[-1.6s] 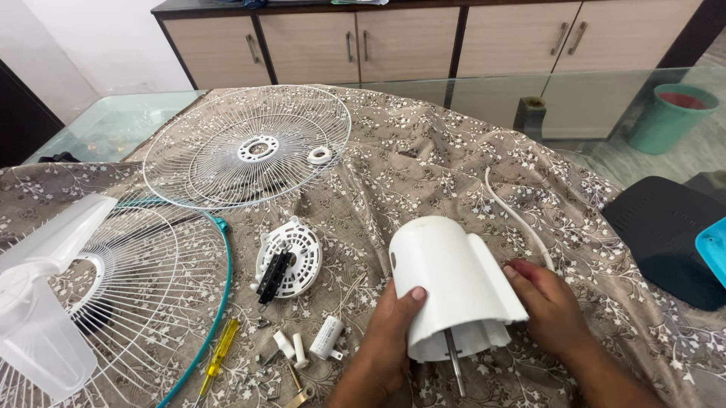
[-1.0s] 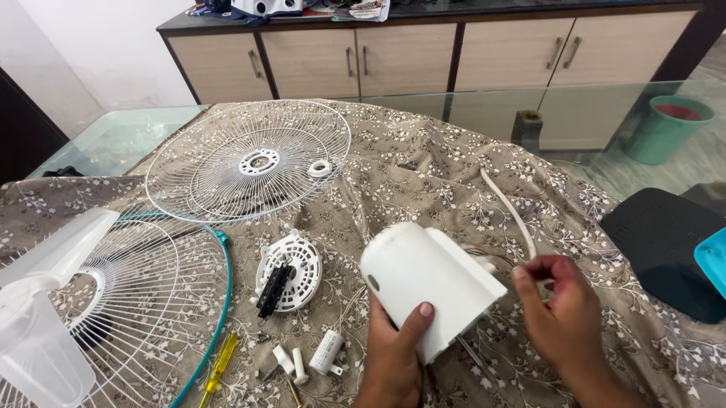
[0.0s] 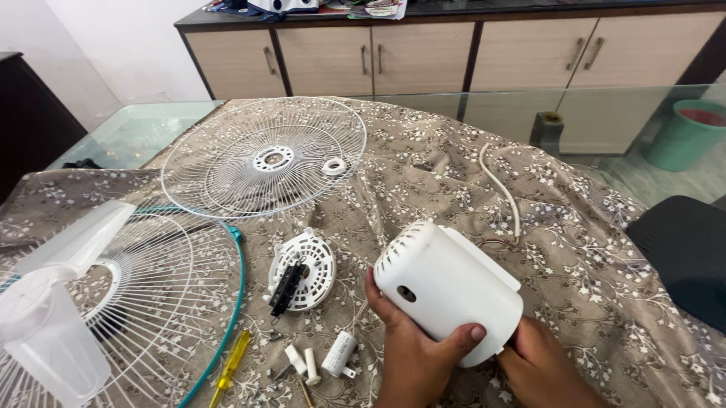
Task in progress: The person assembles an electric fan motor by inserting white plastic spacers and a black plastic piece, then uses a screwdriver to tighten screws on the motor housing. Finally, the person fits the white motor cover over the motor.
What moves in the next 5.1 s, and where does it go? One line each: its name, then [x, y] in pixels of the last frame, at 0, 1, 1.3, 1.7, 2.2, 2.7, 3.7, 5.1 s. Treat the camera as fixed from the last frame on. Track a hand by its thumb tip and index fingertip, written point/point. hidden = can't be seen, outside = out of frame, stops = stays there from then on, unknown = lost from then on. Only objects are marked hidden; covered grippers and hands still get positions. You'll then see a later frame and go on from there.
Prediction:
white fan motor cover with motor: [448, 291] [461, 295] [474, 293] [472, 298] [464, 304] [467, 300] stops
small white plastic knob: [311, 366] [311, 366] [311, 366] hidden hidden hidden [419, 315] [428, 301]
left hand: [479, 323]/[369, 267] [468, 325]/[380, 263] [468, 336]/[393, 261] [381, 365]/[365, 306] [325, 400]/[311, 381] [315, 389]/[312, 375] [417, 335]/[416, 318] [434, 312]/[430, 288]
right hand: [491, 336]/[479, 310] [494, 329]/[502, 323] [500, 315]/[521, 313] [509, 321]/[523, 317] [506, 317]/[510, 308] [519, 305]/[504, 307] [496, 327]/[508, 320] [496, 326]/[504, 313]

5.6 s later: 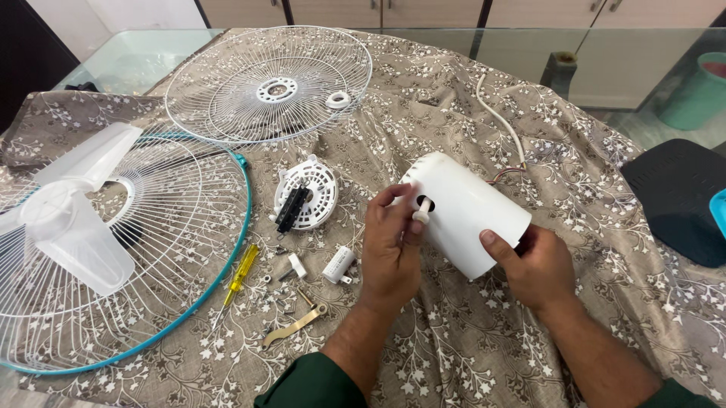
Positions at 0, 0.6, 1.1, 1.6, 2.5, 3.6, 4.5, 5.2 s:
small white plastic knob: [422, 212] [418, 211] [430, 205] [428, 198] [423, 203] [418, 210] [418, 209] hidden
left hand: [426, 224]/[413, 192] [417, 219]/[416, 187] [458, 221]/[420, 183] [449, 215]/[418, 178] [441, 223]/[415, 190] [447, 222]/[413, 198] [441, 217]/[414, 204] [428, 213]/[436, 194]

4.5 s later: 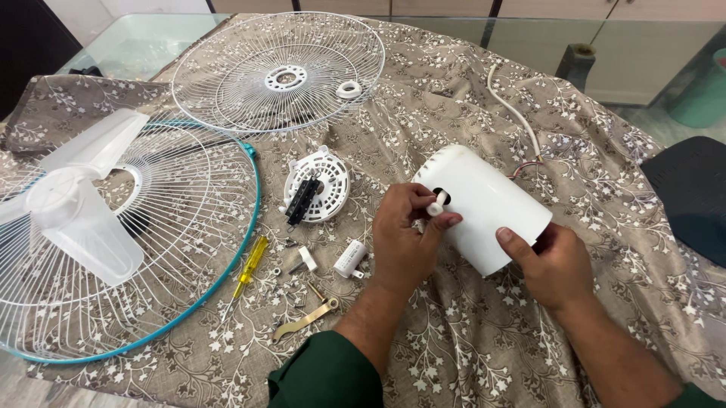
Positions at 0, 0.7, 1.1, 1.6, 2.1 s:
small white plastic knob: [437, 205] hidden hidden [444, 190] [446, 197]
left hand: [461, 214]/[433, 199] [448, 209]/[456, 189] [448, 211]/[455, 188] [448, 210]/[441, 175] [455, 215]/[439, 179]

